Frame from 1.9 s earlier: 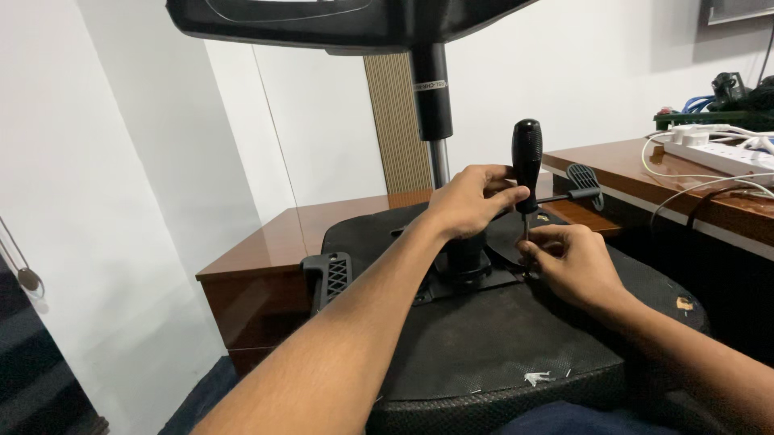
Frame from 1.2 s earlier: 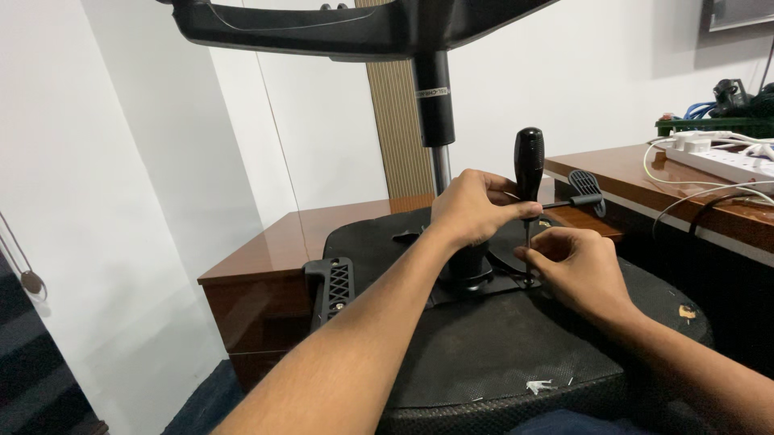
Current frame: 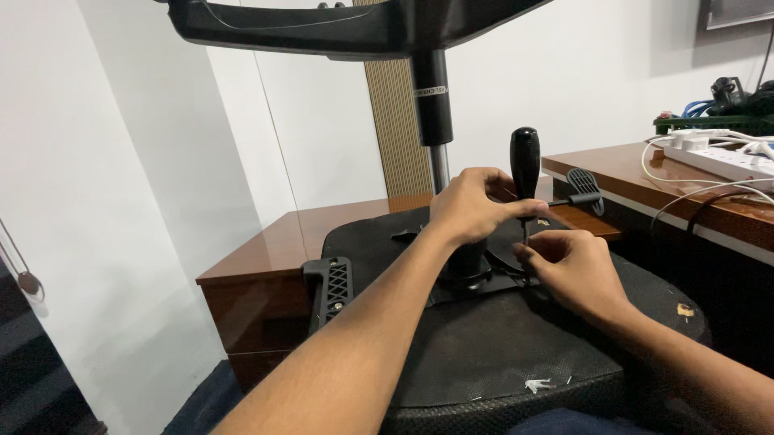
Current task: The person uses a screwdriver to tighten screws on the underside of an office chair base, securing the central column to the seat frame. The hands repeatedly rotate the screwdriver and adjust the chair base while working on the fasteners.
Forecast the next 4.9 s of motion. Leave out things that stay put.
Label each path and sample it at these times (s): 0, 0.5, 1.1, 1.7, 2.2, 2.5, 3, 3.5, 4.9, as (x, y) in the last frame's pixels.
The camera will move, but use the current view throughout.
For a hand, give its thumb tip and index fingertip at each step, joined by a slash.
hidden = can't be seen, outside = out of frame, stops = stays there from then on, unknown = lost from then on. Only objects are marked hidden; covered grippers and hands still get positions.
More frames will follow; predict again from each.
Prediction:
left hand: (548, 217)/(516, 199) (529, 207)/(526, 187) (553, 216)/(509, 200) (531, 196)/(521, 183) (544, 205)/(515, 190) (534, 204)/(518, 192) (553, 219)/(517, 205) (537, 203)/(517, 194) (548, 210)/(514, 207)

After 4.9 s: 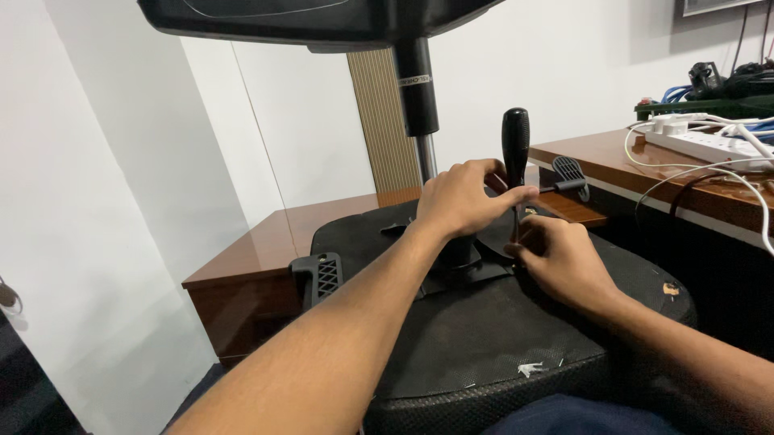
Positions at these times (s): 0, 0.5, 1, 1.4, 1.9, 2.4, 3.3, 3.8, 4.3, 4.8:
left hand: (536, 199)/(502, 197) (531, 201)/(512, 191) (523, 190)/(521, 157) (529, 202)/(508, 179) (525, 196)/(506, 198) (536, 206)/(504, 197) (537, 206)/(502, 193) (523, 191)/(505, 184) (534, 199)/(505, 189) (523, 195)/(506, 184)

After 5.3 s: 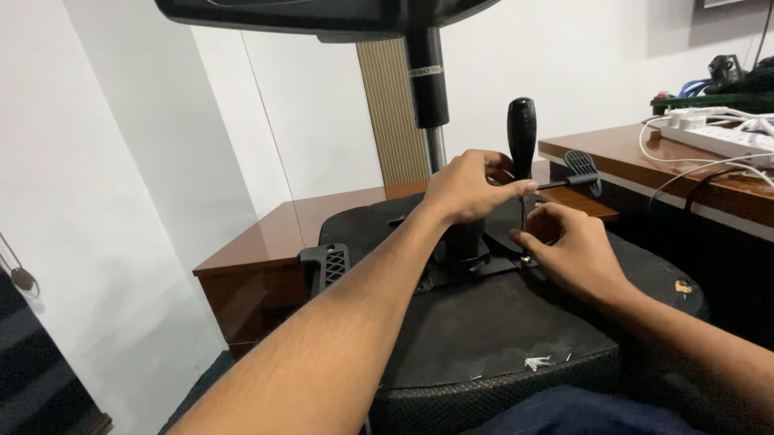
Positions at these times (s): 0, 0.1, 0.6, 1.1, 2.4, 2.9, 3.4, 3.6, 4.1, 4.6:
left hand: (537, 193)/(512, 182) (538, 192)/(514, 181) (539, 194)/(514, 183) (544, 193)/(517, 183) (538, 187)/(524, 164) (535, 195)/(526, 179) (542, 200)/(520, 185) (541, 197)/(519, 183) (542, 199)/(516, 187) (535, 188)/(515, 179)
right hand: (516, 237)/(530, 228) (517, 238)/(531, 227) (520, 239)/(532, 234) (522, 240)/(531, 235) (527, 249)/(519, 235) (525, 248)/(519, 231) (523, 246)/(524, 236) (525, 248)/(522, 240) (519, 242)/(528, 237) (524, 241)/(523, 233)

